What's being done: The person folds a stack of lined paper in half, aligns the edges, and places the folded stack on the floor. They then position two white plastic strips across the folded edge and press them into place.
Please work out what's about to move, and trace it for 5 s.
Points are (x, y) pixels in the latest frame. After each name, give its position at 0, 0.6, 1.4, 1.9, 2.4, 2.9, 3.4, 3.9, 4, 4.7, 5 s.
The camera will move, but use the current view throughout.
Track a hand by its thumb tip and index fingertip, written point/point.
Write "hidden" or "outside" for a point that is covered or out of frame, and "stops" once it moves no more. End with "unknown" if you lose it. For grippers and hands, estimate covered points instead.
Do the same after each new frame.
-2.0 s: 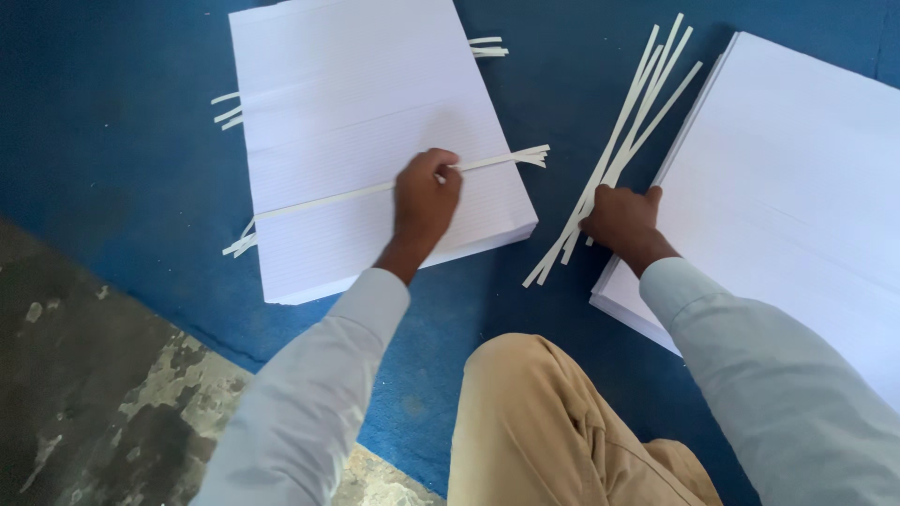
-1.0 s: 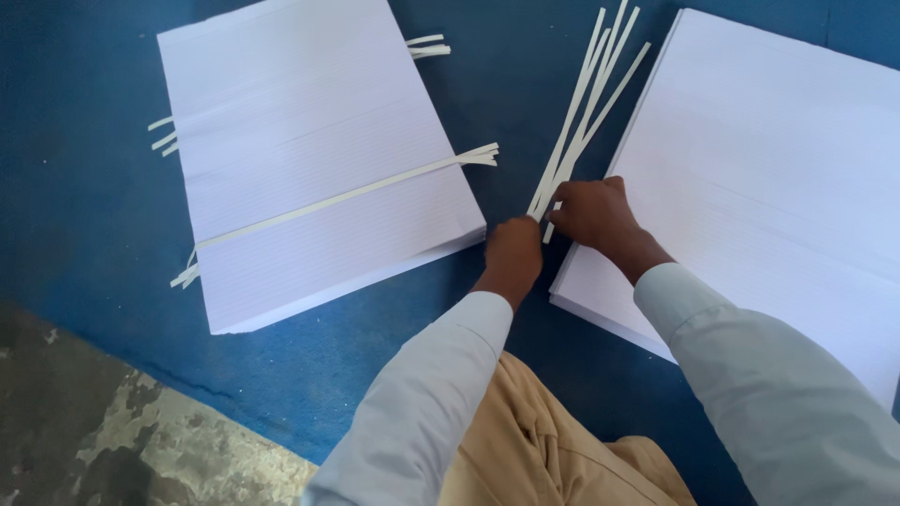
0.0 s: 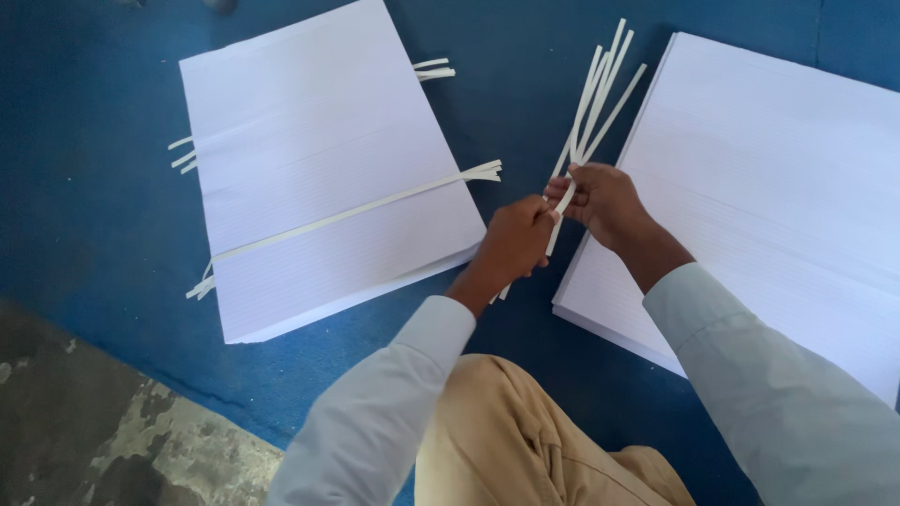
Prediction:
white plastic strip: (571, 186) (396, 132) (323, 77) (244, 85) (266, 62) (278, 64) (274, 59) (277, 63) (278, 63) (271, 49) (269, 45)
left hand: (553, 214)/(553, 226) (297, 163)/(303, 173) (306, 95)/(314, 102) (225, 105)/(232, 110) (252, 78)/(260, 78) (263, 78)/(269, 81) (265, 72)/(272, 81) (255, 105)/(213, 99) (250, 108)/(204, 104) (201, 102)/(179, 105) (204, 102)/(181, 103)
right hand: (577, 161)/(570, 167) (482, 105)/(490, 92) (363, 71)/(367, 58) (380, 79)/(382, 14) (405, 82)/(416, 24) (391, 92)/(388, 35) (393, 85)/(389, 41) (391, 84)/(390, 42) (391, 84)/(390, 42) (392, 63)/(392, 29) (383, 37)/(392, 1)

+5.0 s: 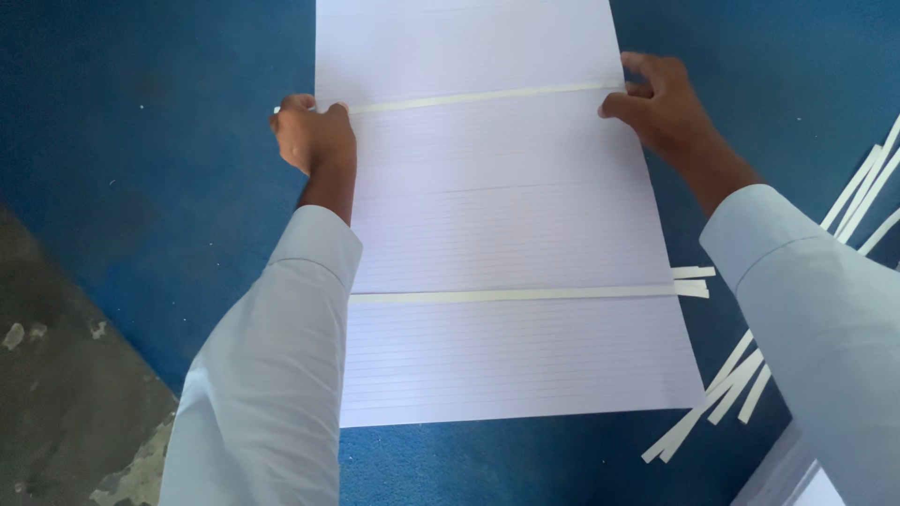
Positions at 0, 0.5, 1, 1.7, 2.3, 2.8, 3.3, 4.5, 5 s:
white plastic strip: (471, 97) (474, 97) (464, 131) stops
left hand: (336, 113)/(308, 106) (336, 111)/(307, 103) (344, 104)/(300, 90) (424, 119)/(407, 101) (505, 247)/(509, 232) (493, 242)/(492, 221) (724, 358)/(744, 321) (693, 472)/(695, 443) (715, 472)/(704, 466)
right hand: (602, 113)/(620, 63) (591, 136)/(618, 71) (594, 141)/(622, 78) (540, 223)/(563, 175) (547, 208)/(559, 181) (746, 329)/(738, 284) outside outside outside

